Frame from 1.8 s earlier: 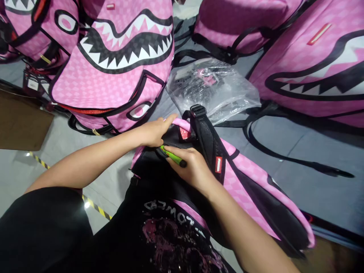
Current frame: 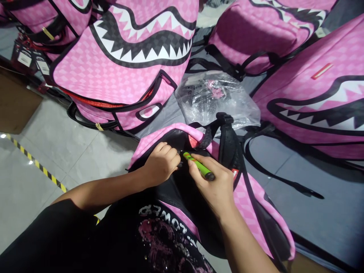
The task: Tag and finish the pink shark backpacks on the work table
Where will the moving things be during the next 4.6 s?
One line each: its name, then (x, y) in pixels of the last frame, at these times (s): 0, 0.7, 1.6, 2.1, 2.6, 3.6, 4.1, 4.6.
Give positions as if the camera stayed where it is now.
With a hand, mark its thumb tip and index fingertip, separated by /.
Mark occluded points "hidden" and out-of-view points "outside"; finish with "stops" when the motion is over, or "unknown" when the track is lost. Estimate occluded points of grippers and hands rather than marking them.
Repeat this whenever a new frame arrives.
green pen-shaped lighter tool: (198, 166) (197, 167) hidden hidden hidden (294, 199) (203, 166) hidden
pink shark backpack: (208, 190) (208, 190) (198, 179) (193, 162) (197, 165) (202, 216) (190, 186) (190, 188)
small pink and black tag: hidden hidden hidden hidden hidden (219, 171) (184, 151) hidden
left hand: (178, 166)/(177, 159) (178, 166)/(177, 159) (185, 166)/(178, 158) (180, 166)/(176, 155) (182, 163)/(180, 158) (196, 176)/(216, 180) (159, 160)/(150, 135) (159, 156)/(152, 139)
right hand: (190, 161)/(188, 157) (190, 163)/(187, 158) (219, 109)/(209, 99) (227, 97)/(219, 93) unknown

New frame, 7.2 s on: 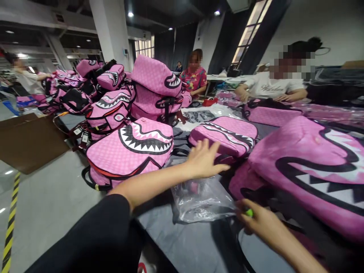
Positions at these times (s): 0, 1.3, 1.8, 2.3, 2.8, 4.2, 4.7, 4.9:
green pen-shaped lighter tool: (249, 213) (183, 249) outside outside outside outside outside outside
pink shark backpack: (131, 152) (130, 217) (163, 249) (166, 253) (173, 240) (169, 219) stops
right hand: (238, 210)/(233, 206) (168, 238)/(176, 233) outside outside outside (210, 261)/(210, 268) (211, 261)/(211, 270) (213, 261)/(213, 269)

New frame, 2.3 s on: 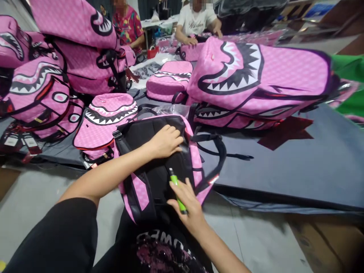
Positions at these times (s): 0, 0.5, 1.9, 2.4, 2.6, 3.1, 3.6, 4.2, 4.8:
green pen-shaped lighter tool: (178, 193) (210, 174) (202, 157) (200, 156) (201, 157) (201, 153) (200, 156) (209, 173) (189, 185)
pink shark backpack: (160, 167) (160, 161) (154, 153) (155, 154) (154, 154) (154, 153) (154, 155) (158, 167) (181, 198)
left hand: (181, 150)/(177, 143) (178, 158)/(170, 146) (177, 156)/(172, 159) (176, 156)/(172, 159) (177, 156)/(172, 159) (177, 156)/(172, 159) (178, 157)/(172, 158) (173, 163)/(170, 157) (159, 160)/(160, 154)
right hand: (170, 199)/(170, 183) (197, 166)/(202, 161) (185, 154)/(186, 158) (185, 154)/(187, 159) (186, 153)/(188, 158) (185, 152)/(186, 159) (185, 153)/(186, 158) (193, 164)/(195, 157) (177, 173)/(172, 164)

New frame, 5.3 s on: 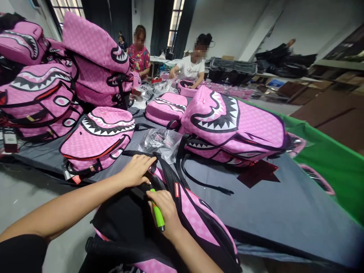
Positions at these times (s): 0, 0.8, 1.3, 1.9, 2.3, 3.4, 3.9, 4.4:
green pen-shaped lighter tool: (158, 212) (159, 198) (159, 192) (156, 190) (155, 190) (156, 191) (149, 192) (149, 200)
pink shark backpack: (162, 220) (160, 218) (152, 211) (151, 209) (151, 209) (153, 208) (161, 213) (170, 219)
left hand: (148, 185)/(155, 160) (145, 183)/(149, 159) (146, 180)/(150, 159) (146, 179)/(150, 158) (146, 179)/(151, 158) (146, 179)/(150, 159) (134, 188)/(149, 158) (130, 184)/(148, 158)
right hand: (151, 203)/(145, 195) (152, 198)/(149, 191) (153, 191)/(150, 188) (153, 191)/(147, 188) (152, 192)/(146, 187) (153, 192)/(149, 187) (146, 193)/(143, 189) (145, 200)/(142, 196)

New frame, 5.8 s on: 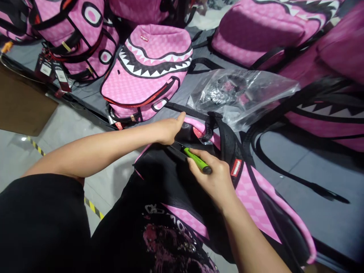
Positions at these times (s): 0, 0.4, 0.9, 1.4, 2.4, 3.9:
green pen-shaped lighter tool: (197, 160) (191, 162) (189, 156) (190, 157) (192, 126) (192, 116)
left hand: (170, 140)/(184, 112) (170, 138)/(184, 113) (171, 143)/(187, 108) (171, 145)/(189, 108) (172, 140)/(179, 109) (169, 139)/(174, 109)
right hand: (189, 159)/(187, 152) (186, 161)/(182, 153) (184, 155)/(181, 148) (184, 155)/(181, 148) (183, 139)/(181, 134) (184, 132)/(178, 126)

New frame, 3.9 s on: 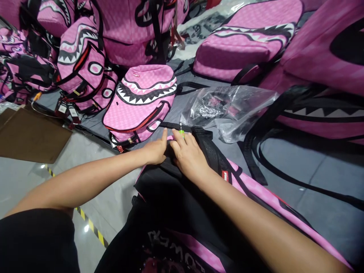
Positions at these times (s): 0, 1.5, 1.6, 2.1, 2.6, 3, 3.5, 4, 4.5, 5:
green pen-shaped lighter tool: (181, 134) (177, 165) (180, 166) (189, 170) (194, 175) (195, 176) (220, 187) (293, 147) (250, 120) (228, 119)
pink shark backpack: (216, 212) (220, 214) (220, 214) (222, 213) (227, 215) (226, 216) (225, 217) (206, 207) (195, 193) (195, 193)
clear plastic bag of tags: (227, 110) (227, 110) (227, 110) (227, 110) (227, 110) (227, 110) (227, 110) (227, 110) (219, 108) (215, 107)
left hand: (164, 157)/(166, 129) (164, 159)/(168, 131) (164, 159)/(168, 131) (165, 156)/(168, 134) (164, 167)/(168, 165) (164, 168)/(168, 165) (183, 182)/(182, 172) (186, 182)/(183, 172) (188, 120)/(188, 112) (192, 102)/(196, 93)
right hand: (176, 150)/(171, 145) (179, 167)/(174, 166) (179, 168)/(174, 166) (187, 171)/(182, 161) (194, 179)/(191, 166) (197, 177)/(191, 171) (216, 188)/(214, 181) (254, 138)/(263, 151) (248, 124)/(244, 123) (229, 121)/(226, 117)

